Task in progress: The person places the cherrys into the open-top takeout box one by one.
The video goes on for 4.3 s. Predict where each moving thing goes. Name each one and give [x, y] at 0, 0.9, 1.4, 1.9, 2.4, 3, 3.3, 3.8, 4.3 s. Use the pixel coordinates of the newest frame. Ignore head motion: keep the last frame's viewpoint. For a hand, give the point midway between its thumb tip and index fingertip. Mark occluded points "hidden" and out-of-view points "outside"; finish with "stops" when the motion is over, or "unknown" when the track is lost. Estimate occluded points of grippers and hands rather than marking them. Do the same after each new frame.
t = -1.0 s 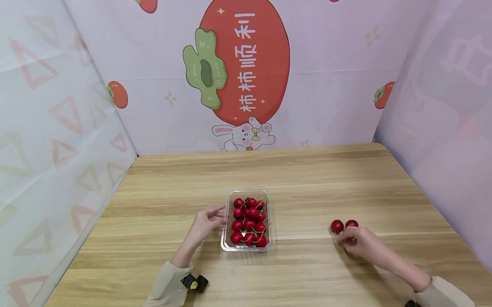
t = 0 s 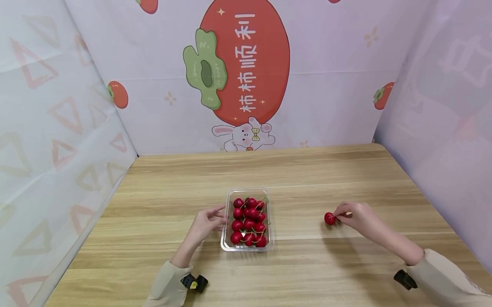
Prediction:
pair of red cherries: [334, 219] [306, 206] [291, 206] [279, 206] [266, 210] [254, 215] [252, 220] [248, 223] [247, 223]
right hand: [338, 219] [307, 203] [292, 200] [278, 200] [266, 202] [254, 206] [251, 209] [248, 212] [245, 211]

